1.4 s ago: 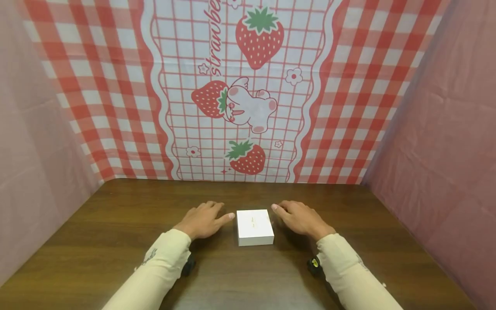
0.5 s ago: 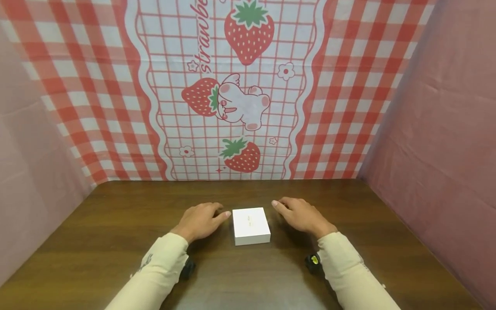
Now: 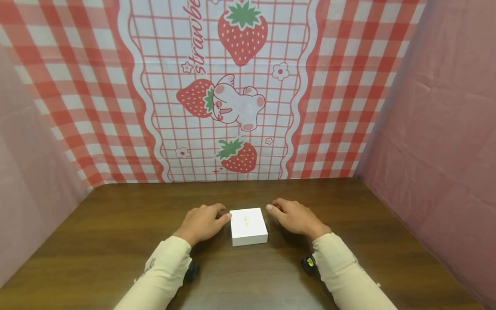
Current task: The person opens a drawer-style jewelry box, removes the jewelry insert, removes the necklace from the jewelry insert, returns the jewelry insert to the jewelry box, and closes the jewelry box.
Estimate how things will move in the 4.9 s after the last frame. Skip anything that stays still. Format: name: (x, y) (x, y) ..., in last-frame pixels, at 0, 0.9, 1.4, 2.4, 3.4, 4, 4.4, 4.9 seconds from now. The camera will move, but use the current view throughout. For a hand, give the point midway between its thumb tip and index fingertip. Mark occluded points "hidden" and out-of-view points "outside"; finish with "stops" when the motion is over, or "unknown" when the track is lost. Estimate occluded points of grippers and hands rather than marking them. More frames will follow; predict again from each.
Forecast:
left hand: (234, 212) (240, 215) (243, 213) (248, 214) stops
right hand: (273, 206) (272, 208) (272, 209) (269, 211) (270, 214) (269, 218) stops

